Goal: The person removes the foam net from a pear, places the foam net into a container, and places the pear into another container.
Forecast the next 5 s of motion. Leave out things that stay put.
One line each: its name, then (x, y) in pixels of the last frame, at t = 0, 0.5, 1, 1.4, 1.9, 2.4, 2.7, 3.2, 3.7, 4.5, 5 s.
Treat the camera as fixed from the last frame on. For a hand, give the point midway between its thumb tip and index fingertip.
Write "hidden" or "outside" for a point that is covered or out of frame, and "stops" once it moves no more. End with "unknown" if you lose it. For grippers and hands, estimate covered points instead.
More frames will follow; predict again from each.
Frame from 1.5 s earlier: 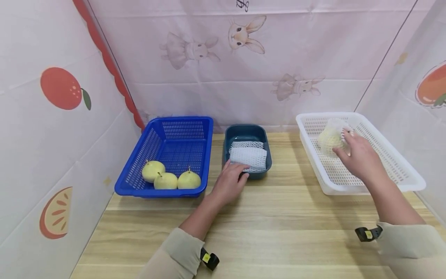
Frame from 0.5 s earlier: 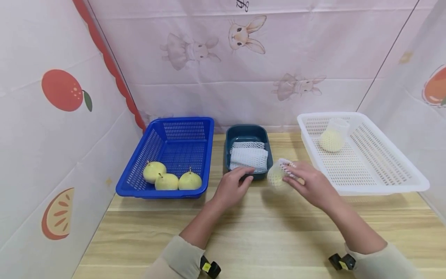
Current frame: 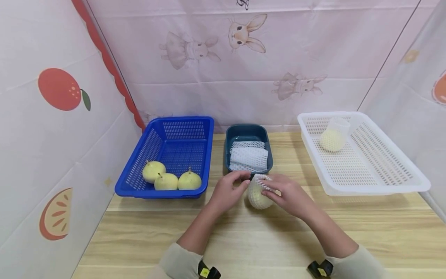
left hand: (247, 177) (252, 185) (252, 189) (252, 188) (255, 187) (252, 189) (252, 190) (254, 188) (254, 188) (254, 190) (257, 184)

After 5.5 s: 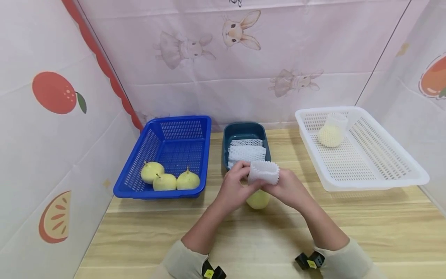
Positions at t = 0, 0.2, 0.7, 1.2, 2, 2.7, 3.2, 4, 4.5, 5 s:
white foam net: (263, 173) (262, 169) (255, 158) (251, 148) (245, 157) stops
left hand: (260, 177) (263, 172) (248, 155) (234, 150) (248, 168) (248, 172) (250, 169) (249, 169) (253, 180) (258, 188)
right hand: (256, 178) (256, 176) (262, 167) (262, 146) (251, 152) (253, 163) stops

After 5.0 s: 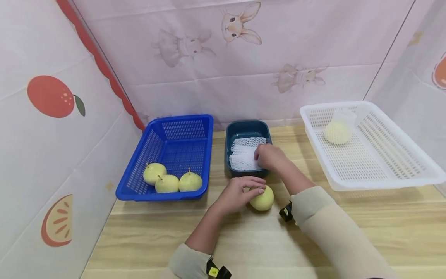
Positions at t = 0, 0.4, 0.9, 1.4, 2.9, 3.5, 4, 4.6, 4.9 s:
yellow pear: (262, 198) (257, 198) (251, 190) (239, 177) (216, 162) (172, 149) (192, 154) (194, 162) (193, 164)
left hand: (262, 189) (258, 186) (250, 177) (235, 162) (218, 154) (176, 141) (192, 150) (196, 159) (195, 153)
right hand: (254, 161) (254, 157) (249, 159) (234, 171) (218, 162) (186, 172) (186, 176) unknown

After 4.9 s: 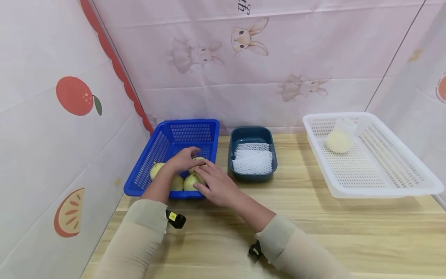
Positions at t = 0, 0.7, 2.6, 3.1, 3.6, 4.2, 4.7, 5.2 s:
yellow pear: (339, 141) (339, 141) hidden (335, 126) (290, 176) (259, 203) stops
white foam net: (341, 136) (341, 136) hidden (338, 122) (291, 172) (258, 199) stops
left hand: (200, 155) (240, 159) (252, 176) (251, 173) (249, 175) (252, 188) stops
right hand: (191, 176) (251, 149) unknown

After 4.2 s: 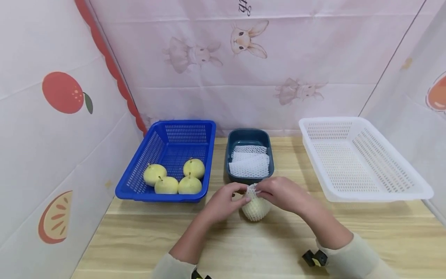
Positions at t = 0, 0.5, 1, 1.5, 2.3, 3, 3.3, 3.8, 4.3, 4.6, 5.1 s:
white foam net: (255, 203) (254, 202) (256, 201) (257, 199) (255, 198) (258, 193) (258, 191) (262, 175) (258, 151) (257, 145) (250, 141)
left hand: (249, 193) (244, 194) (246, 192) (246, 192) (249, 195) (249, 190) (251, 192) (252, 178) (245, 153) (239, 152) (247, 152)
right hand: (253, 193) (253, 188) (257, 193) (257, 190) (258, 196) (253, 191) (252, 191) (255, 184) (266, 157) (266, 145) (258, 137)

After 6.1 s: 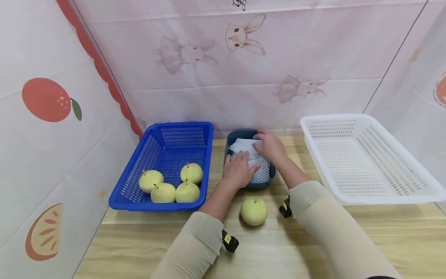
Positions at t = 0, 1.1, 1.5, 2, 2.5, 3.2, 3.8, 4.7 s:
yellow pear: (254, 212) (254, 212) (255, 212) (253, 208) (241, 195) (239, 185) (229, 178) (172, 161)
left hand: (250, 158) (255, 197) (256, 199) (252, 195) (236, 180) (237, 174) (229, 170) (176, 154)
right hand: (250, 143) (255, 152) (258, 165) (254, 169) (236, 184) (233, 182) (225, 177) (191, 202)

